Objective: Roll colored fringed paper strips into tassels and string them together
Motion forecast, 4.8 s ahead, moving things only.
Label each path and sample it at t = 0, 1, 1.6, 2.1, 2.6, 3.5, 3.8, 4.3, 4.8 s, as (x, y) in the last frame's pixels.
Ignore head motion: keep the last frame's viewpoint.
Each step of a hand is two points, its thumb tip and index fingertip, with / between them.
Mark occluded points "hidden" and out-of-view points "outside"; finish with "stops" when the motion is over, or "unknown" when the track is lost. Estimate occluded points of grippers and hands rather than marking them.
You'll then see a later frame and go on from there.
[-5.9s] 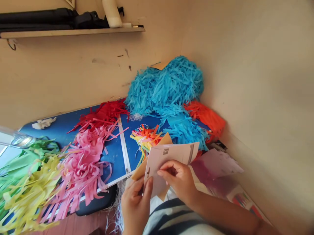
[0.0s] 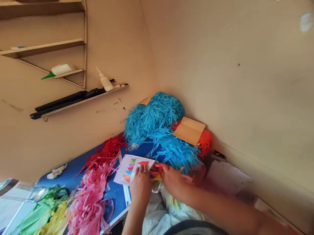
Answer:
clear packaging bag with printed tassel card: (133, 170) (134, 176) (140, 175) (150, 185) (146, 187) (147, 200) (155, 204) (156, 206) (156, 203)
multicolored paper tassel bundle: (162, 181) (159, 198) hidden hidden hidden (145, 184) hidden hidden hidden
left hand: (144, 176)/(147, 166) (147, 175)/(149, 168) (152, 178)/(155, 169) (123, 173)/(124, 173) (124, 184)/(123, 183) (135, 207)/(134, 197) (136, 197)/(137, 196) (127, 196)/(126, 191) (128, 193)/(127, 190)
right hand: (163, 176)/(157, 172) (153, 178)/(149, 178) unknown

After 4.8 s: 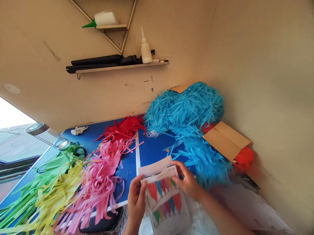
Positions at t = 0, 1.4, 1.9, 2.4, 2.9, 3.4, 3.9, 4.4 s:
clear packaging bag with printed tassel card: (164, 199) (166, 204) (167, 210) (166, 216) (169, 219) (172, 209) (184, 216) (182, 220)
left hand: (143, 183)/(142, 177) (148, 181)/(148, 177) (150, 187)/(152, 185) (156, 194)/(158, 189) (160, 196)/(159, 188) (162, 187)/(160, 178) (178, 187)/(177, 174) (176, 194)/(178, 180)
right hand: (173, 177)/(171, 163) (170, 172)/(167, 168) (169, 180)/(165, 178) (162, 193)/(162, 194) (164, 189)/(161, 190) (171, 191)/(171, 184) (172, 198)/(182, 199) (174, 204)/(182, 204)

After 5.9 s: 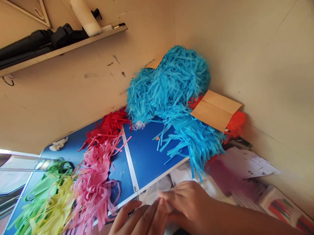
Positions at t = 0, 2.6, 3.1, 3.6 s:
clear packaging bag with printed tassel card: (159, 196) (166, 222) (167, 222) (161, 217)
right hand: (164, 224)/(157, 201) outside/(163, 219) outside/(166, 218) (175, 219)/(168, 207)

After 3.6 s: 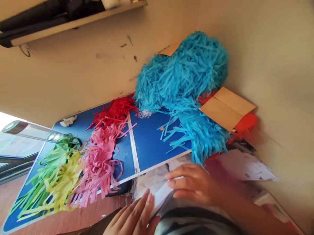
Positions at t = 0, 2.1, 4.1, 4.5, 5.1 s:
clear packaging bag with printed tassel card: (161, 195) hidden hidden (169, 188) (160, 195)
brown folded cardboard sheet: (228, 109) (169, 158) (197, 124) (221, 113) (221, 113)
right hand: (175, 198)/(170, 187) (188, 160)/(184, 159) (227, 106)/(247, 88) unknown

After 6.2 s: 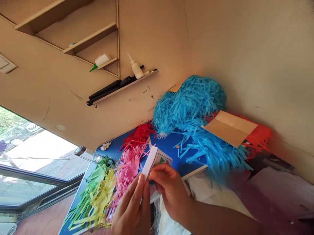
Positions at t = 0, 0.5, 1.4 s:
clear packaging bag with printed tassel card: (156, 171) (160, 169) (162, 172)
left hand: (144, 186)/(143, 176) (150, 184)/(150, 175) (154, 185)/(155, 172)
right hand: (150, 173)/(153, 173) (155, 171)/(161, 167) (159, 171)/(164, 165)

